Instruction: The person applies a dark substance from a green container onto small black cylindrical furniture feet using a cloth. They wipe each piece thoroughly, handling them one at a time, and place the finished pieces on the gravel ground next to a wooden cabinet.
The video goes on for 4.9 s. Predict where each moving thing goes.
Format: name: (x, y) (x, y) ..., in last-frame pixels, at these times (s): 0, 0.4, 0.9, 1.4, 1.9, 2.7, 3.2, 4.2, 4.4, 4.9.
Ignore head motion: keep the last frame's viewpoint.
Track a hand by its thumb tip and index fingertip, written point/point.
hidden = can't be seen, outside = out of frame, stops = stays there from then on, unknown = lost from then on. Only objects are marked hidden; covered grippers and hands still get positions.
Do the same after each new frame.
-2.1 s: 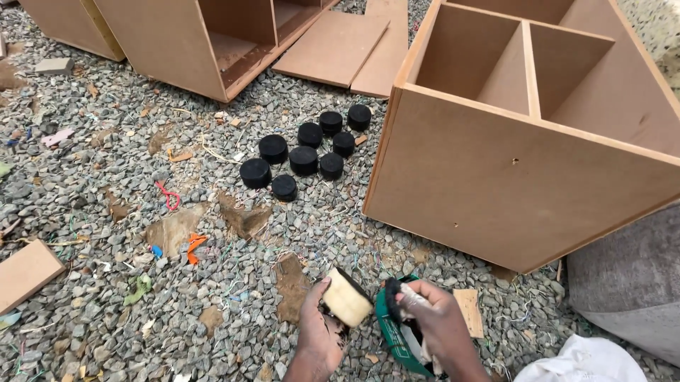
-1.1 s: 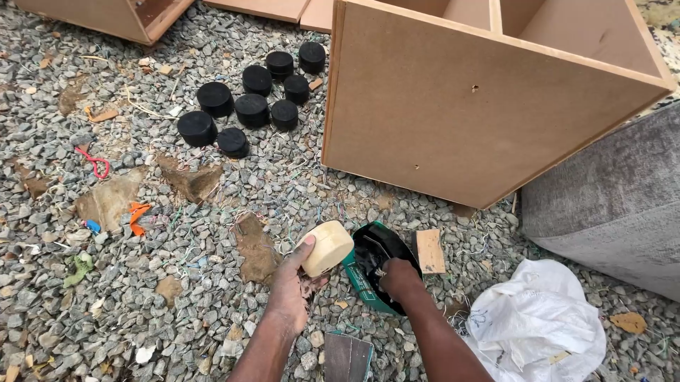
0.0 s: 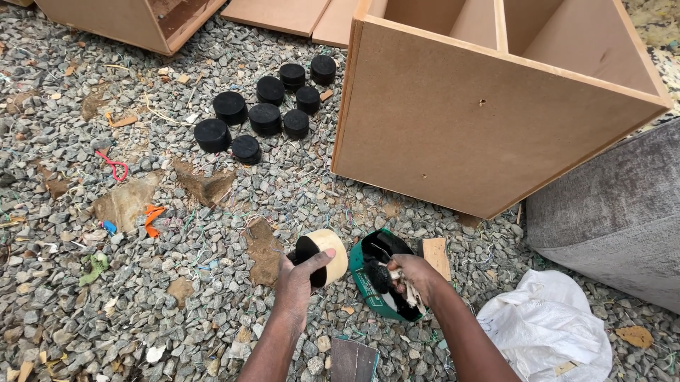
black-stained cloth: (391, 277) (379, 276) (377, 277) (392, 274) (352, 265) (353, 266) (354, 259) (350, 249) (338, 273) (380, 254)
left hand: (329, 253)/(307, 251) (323, 250)/(306, 248) (321, 247)/(300, 250) (293, 242)/(313, 245) (298, 246)/(324, 244) (284, 242)/(312, 250) (289, 242)/(311, 242) (299, 247)/(325, 248) (281, 245)/(310, 245) (285, 243)/(299, 243)
right hand: (394, 261)/(392, 269) (382, 267)/(378, 276) (379, 274)/(372, 279) (394, 264)/(385, 267) (355, 283)/(352, 261) (358, 279)/(347, 261) (353, 267)/(346, 258) (349, 258)/(342, 237) (336, 278)/(327, 279) (378, 242)/(373, 243)

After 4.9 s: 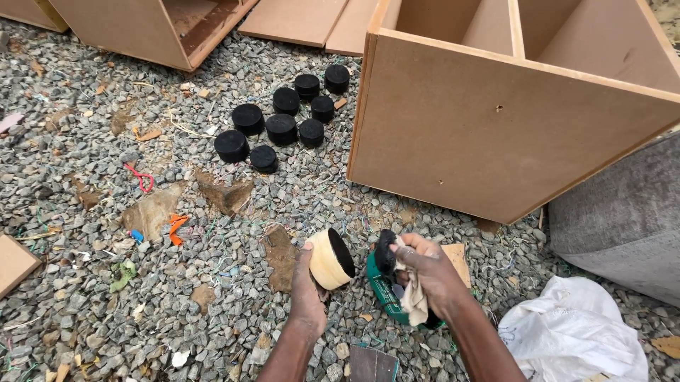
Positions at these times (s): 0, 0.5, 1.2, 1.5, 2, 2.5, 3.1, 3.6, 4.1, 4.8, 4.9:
round wooden furniture foot: (330, 259) (359, 267) (348, 268) (346, 268) (339, 270) (344, 272) (349, 282) (332, 253) (355, 251) (353, 262) (348, 265)
black-stained cloth: (398, 260) (414, 283) (405, 289) (413, 283) (411, 279) (399, 270) (368, 257) (374, 266) (404, 267) (392, 253) (373, 259)
left hand: (305, 250)/(318, 249) (347, 258)/(342, 251) (312, 248)/(343, 250) (322, 252)/(323, 253) (312, 251)/(324, 253) (318, 250)/(337, 252) (341, 261)/(346, 257) (312, 254)/(295, 250) (359, 270)/(330, 232) (365, 279)/(344, 242) (363, 274)/(346, 243)
right hand: (397, 248)/(391, 249) (412, 289)/(416, 276) (410, 290)/(406, 301) (418, 277)/(411, 283) (417, 272)/(416, 269) (401, 256)/(393, 271) (374, 267)/(372, 258) (373, 266)/(371, 275) (399, 254)/(397, 250) (393, 257)/(386, 256) (373, 269)/(367, 264)

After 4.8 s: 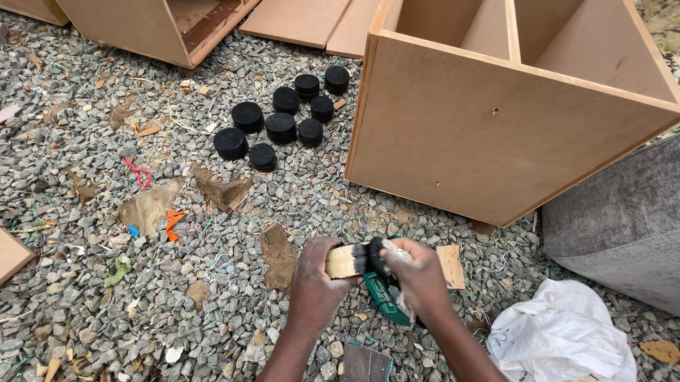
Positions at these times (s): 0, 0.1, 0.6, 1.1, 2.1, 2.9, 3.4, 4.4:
black-stained cloth: (386, 254) (367, 259) (379, 264) (398, 263) (376, 258) (398, 261) (377, 264) (390, 268)
left hand: (358, 279)/(339, 241) (357, 274)/(341, 243) (358, 292)/(351, 263) (362, 285)/(339, 243) (359, 279)/(345, 254) (361, 292)/(331, 241) (365, 286)/(345, 261) (358, 290)/(332, 234)
right hand: (387, 257)/(381, 256) (367, 269)/(361, 263) (378, 268)/(374, 268) (394, 254)/(390, 261) (367, 265)/(368, 259) (389, 256)/(385, 262) (377, 264)/(371, 263) (393, 262)/(388, 269)

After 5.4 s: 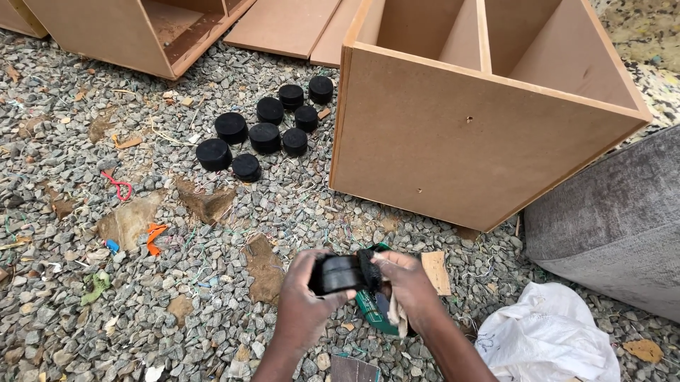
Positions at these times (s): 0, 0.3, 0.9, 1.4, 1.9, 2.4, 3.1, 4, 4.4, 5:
round wooden furniture foot: (337, 274) (337, 280) (342, 280) (340, 267) (331, 269) (353, 275) (324, 268) (325, 266) (343, 278) (333, 275)
black-stained cloth: (378, 271) (371, 272) (378, 264) (383, 275) (374, 265) (387, 290) (386, 299) (389, 296) (385, 299) (386, 293)
left hand: (356, 290)/(330, 255) (350, 304)/(321, 251) (345, 288)/(298, 259) (337, 280)/(286, 253) (335, 289)/(298, 252) (351, 275)/(323, 273) (306, 274)/(315, 279) (316, 278)/(317, 276) (339, 287)/(303, 287) (327, 287)/(318, 278)
right hand: (379, 264)/(366, 269) (369, 274)/(363, 279) (372, 269)/(370, 269) (392, 262)/(384, 260) (371, 268)/(367, 267) (391, 303)/(391, 288) (389, 299)/(389, 307) (390, 301)/(396, 288) (387, 305)/(392, 291) (395, 285)/(390, 295)

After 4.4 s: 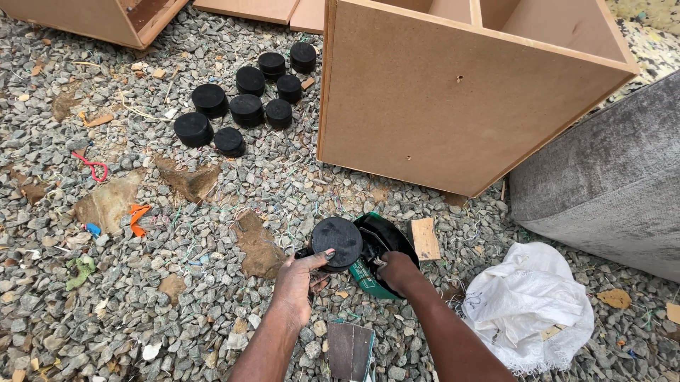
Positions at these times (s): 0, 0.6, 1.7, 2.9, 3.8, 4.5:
round wooden furniture foot: (336, 244) (325, 242) (316, 229) (314, 228) (337, 228) (333, 243)
black-stained cloth: (377, 264) (378, 258) (348, 229) (372, 217) (377, 253) (363, 225)
left hand: (332, 253)/(296, 256) (320, 254)/(310, 246) (297, 236)/(314, 243) (321, 245)/(318, 240) (344, 248)/(313, 222) (345, 260)/(314, 225)
right hand: (379, 269)/(383, 256) (386, 250)/(382, 260) (342, 237)/(345, 218) (368, 215)/(365, 219) (374, 226)/(364, 234) (362, 227)/(360, 231)

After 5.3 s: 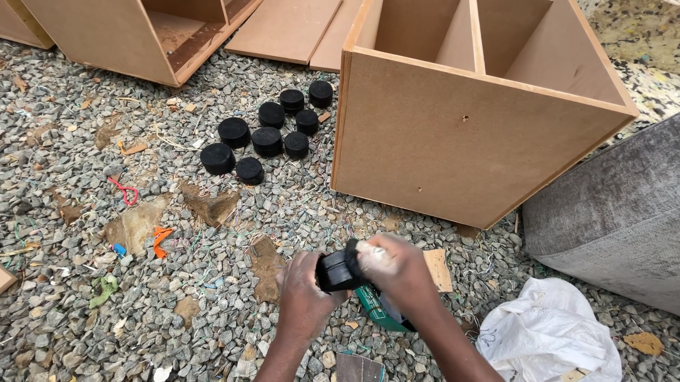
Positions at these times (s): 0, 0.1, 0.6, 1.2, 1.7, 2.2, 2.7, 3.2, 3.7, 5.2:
round wooden furniture foot: (336, 271) (339, 264) (343, 280) (332, 254) (337, 262) (326, 252) (325, 256) (319, 262) (325, 262) (339, 273)
black-stained cloth: (365, 257) (381, 250) (358, 267) (386, 285) (361, 282) (403, 249) (391, 248) (390, 254) (383, 245) (398, 296)
left hand: (351, 286)/(327, 259) (352, 286)/(322, 255) (353, 293)/(346, 265) (345, 270)/(293, 250) (350, 278)/(318, 264) (308, 261)/(334, 266) (311, 266)/(325, 275) (325, 276)/(303, 275) (335, 281)/(316, 251) (344, 291)/(328, 274)
right hand: (363, 267)/(358, 258) (378, 244)/(378, 255) (361, 282)/(352, 270) (379, 266)/(375, 273) (352, 291)/(352, 286) (403, 235)/(411, 232) (389, 239)/(396, 235) (386, 249)/(394, 248) (382, 243)/(384, 240) (401, 290)/(400, 298)

